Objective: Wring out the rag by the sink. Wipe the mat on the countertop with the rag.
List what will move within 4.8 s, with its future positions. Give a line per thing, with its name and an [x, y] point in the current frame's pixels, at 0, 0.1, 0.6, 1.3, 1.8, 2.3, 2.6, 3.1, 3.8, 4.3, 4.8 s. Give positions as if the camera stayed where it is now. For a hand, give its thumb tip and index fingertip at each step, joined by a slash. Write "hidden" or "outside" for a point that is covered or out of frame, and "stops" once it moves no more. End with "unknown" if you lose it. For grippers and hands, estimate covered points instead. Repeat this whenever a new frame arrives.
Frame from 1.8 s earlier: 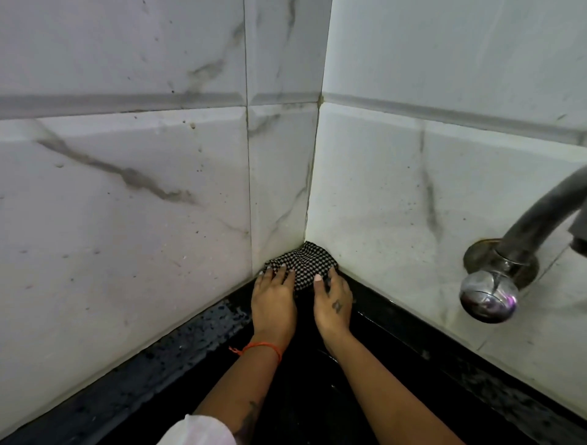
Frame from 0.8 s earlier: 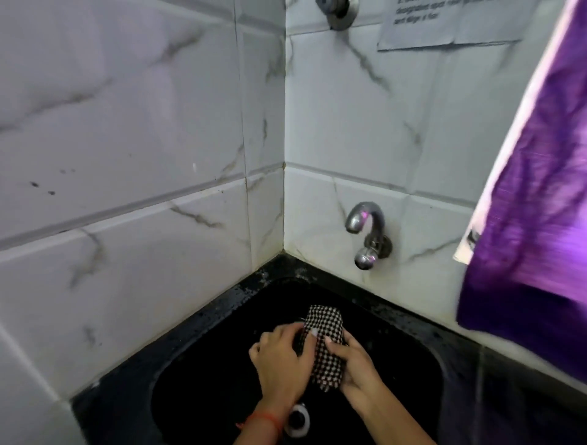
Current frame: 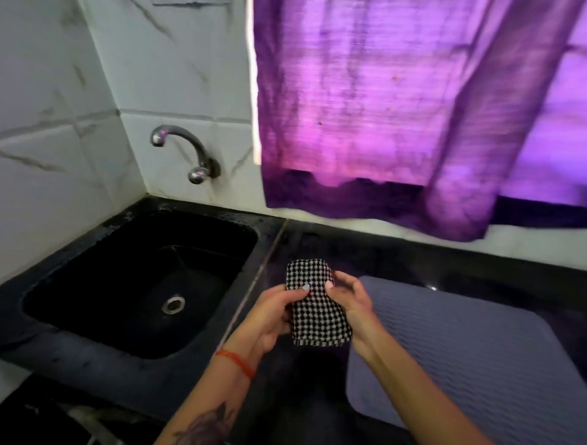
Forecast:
black and white checkered rag: [316, 303] [350, 322] [487, 381] [547, 396] [559, 350] [571, 339] [536, 334] [528, 328] [549, 328] [540, 320] [541, 318]
left hand: [308, 293]/[314, 289] [342, 312]/[349, 307] [473, 381]/[481, 358] [356, 321]/[352, 306] [359, 317]/[351, 299] [357, 316]/[347, 297] stops
right hand: [325, 285]/[329, 274] [358, 300]/[363, 292] [464, 393]/[477, 352] [521, 373]/[507, 362] [557, 354]/[578, 359] [567, 339]/[582, 333] [532, 340]/[544, 329] [530, 332]/[541, 326] [540, 333]/[566, 327] [529, 332]/[549, 318] [535, 334]/[548, 316]

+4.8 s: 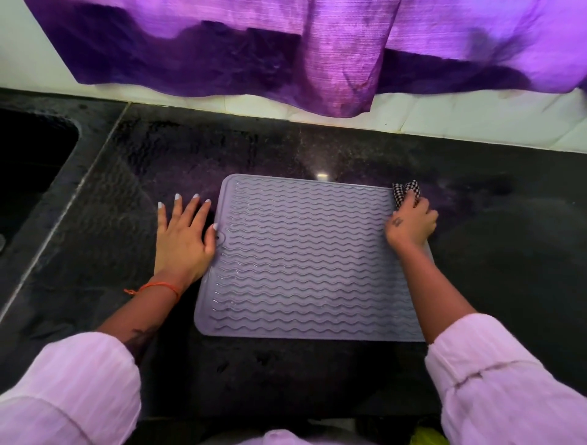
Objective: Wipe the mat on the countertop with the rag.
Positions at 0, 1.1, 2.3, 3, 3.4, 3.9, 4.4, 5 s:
black and white checkered rag: [406, 196] [354, 190] [356, 199] [347, 194] [329, 192] [270, 197] [320, 200] [308, 189]
right hand: [399, 212]/[414, 193] [347, 206]/[352, 178] [358, 204]/[353, 185] [342, 193]/[346, 186] [317, 203]/[332, 191] [262, 211]/[266, 189] [307, 190]/[324, 191] [306, 193]/[323, 186]

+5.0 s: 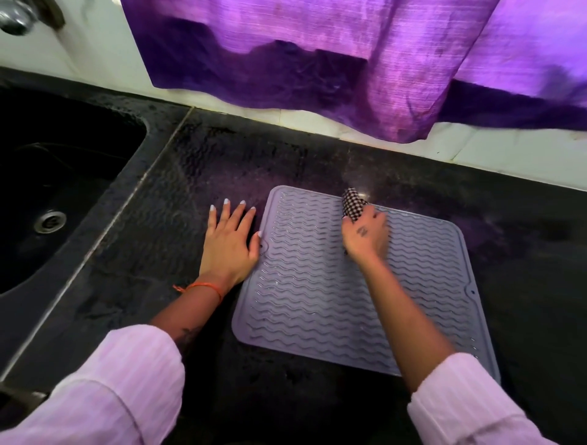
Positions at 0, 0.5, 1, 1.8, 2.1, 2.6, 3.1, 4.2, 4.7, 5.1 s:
black and white checkered rag: [354, 209] [328, 202] [302, 188] [283, 191] [277, 204] [282, 195] [283, 197] [274, 224] [279, 202] [266, 222]
left hand: [258, 232]/[250, 209] [257, 229]/[248, 210] [258, 228]/[247, 208] [258, 230]/[245, 208] [257, 237]/[232, 205] [257, 236]/[232, 210] [256, 236]/[232, 210] [246, 230]/[235, 208] [249, 234]/[236, 208] [245, 229]/[236, 207]
right hand: [352, 213]/[369, 208] [323, 204]/[336, 194] [302, 203]/[305, 182] [308, 205]/[286, 183] [299, 219]/[273, 199] [304, 216]/[278, 192] [305, 215]/[277, 193] [298, 241]/[268, 226] [287, 219]/[278, 196] [289, 244]/[264, 220]

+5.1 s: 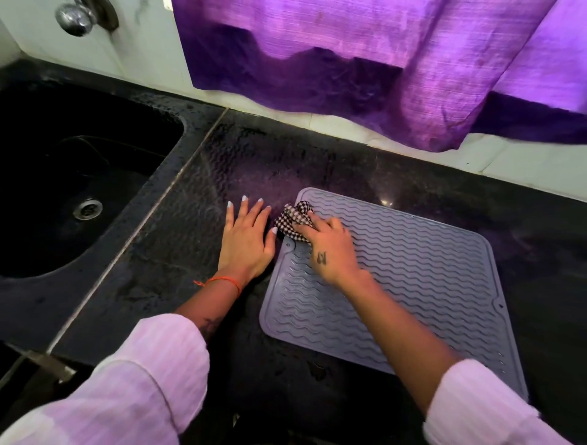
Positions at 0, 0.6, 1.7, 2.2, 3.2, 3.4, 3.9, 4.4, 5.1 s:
black and white checkered rag: [295, 221] [302, 245] [302, 247] [290, 271] [281, 305] [281, 318] [331, 266] [303, 261] [279, 292]
left hand: [275, 226]/[266, 206] [273, 224]/[267, 208] [275, 229]/[264, 205] [285, 233]/[263, 205] stops
right hand: [316, 245]/[293, 220] [320, 256]/[297, 243] [320, 263]/[292, 235] [313, 294]/[278, 265] [311, 322]/[267, 301] [311, 343]/[268, 321] [335, 254]/[327, 252] [297, 284]/[302, 251] [290, 303]/[278, 284]

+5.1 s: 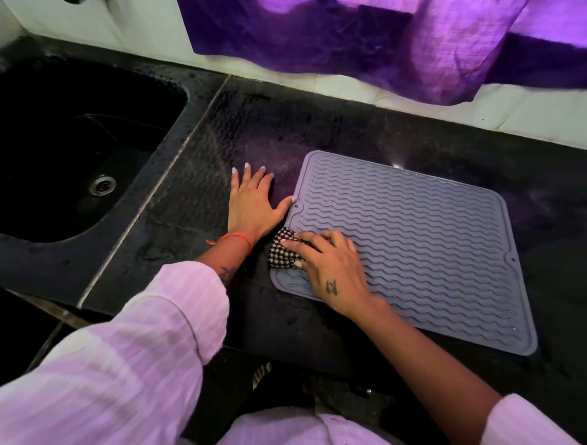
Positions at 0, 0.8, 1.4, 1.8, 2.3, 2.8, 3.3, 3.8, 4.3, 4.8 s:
black and white checkered rag: [288, 250] [287, 283] [300, 227] [280, 260] [321, 256] [280, 270] [353, 237] [288, 270] [312, 281] [342, 267]
left hand: [292, 193]/[268, 171] [292, 195]/[267, 172] [292, 194]/[267, 171] [292, 193]/[268, 170] [293, 193]/[268, 170] [293, 194]/[268, 171] [294, 194]/[268, 171] [293, 195]/[268, 173] [300, 193]/[291, 170] [336, 201]/[328, 180]
right hand: [299, 260]/[287, 242] [299, 294]/[284, 275] [305, 232]/[293, 214] [289, 268]/[272, 252] [321, 254]/[305, 240] [289, 269]/[271, 258] [346, 226]/[341, 212] [299, 280]/[282, 261] [325, 288]/[306, 270] [350, 285]/[345, 262]

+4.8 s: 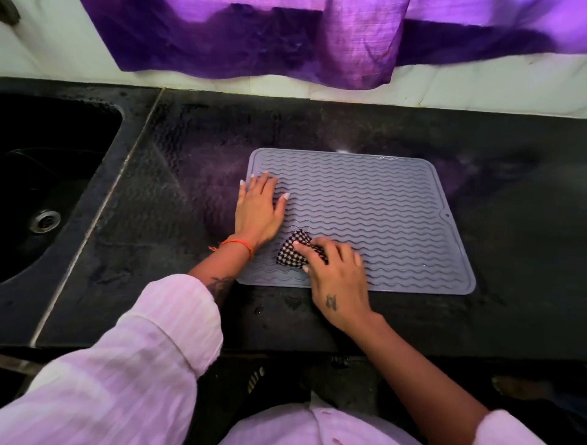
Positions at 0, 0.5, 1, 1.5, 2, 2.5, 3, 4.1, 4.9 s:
black and white checkered rag: [299, 250] [319, 243] [353, 237] [371, 237] [408, 235] [418, 235] [455, 234] [480, 232] [417, 228]
left hand: [284, 192]/[274, 174] [291, 200]/[278, 179] [291, 200]/[279, 180] [291, 201]/[279, 181] [299, 199]/[281, 178] [324, 202]/[310, 181] stops
right hand: [308, 265]/[301, 246] [326, 261]/[328, 227] [348, 255]/[354, 225] [372, 248]/[374, 220] [409, 246]/[410, 225] [419, 246]/[421, 224] [453, 227]/[456, 209] [491, 223]/[481, 215] [414, 240]/[426, 225]

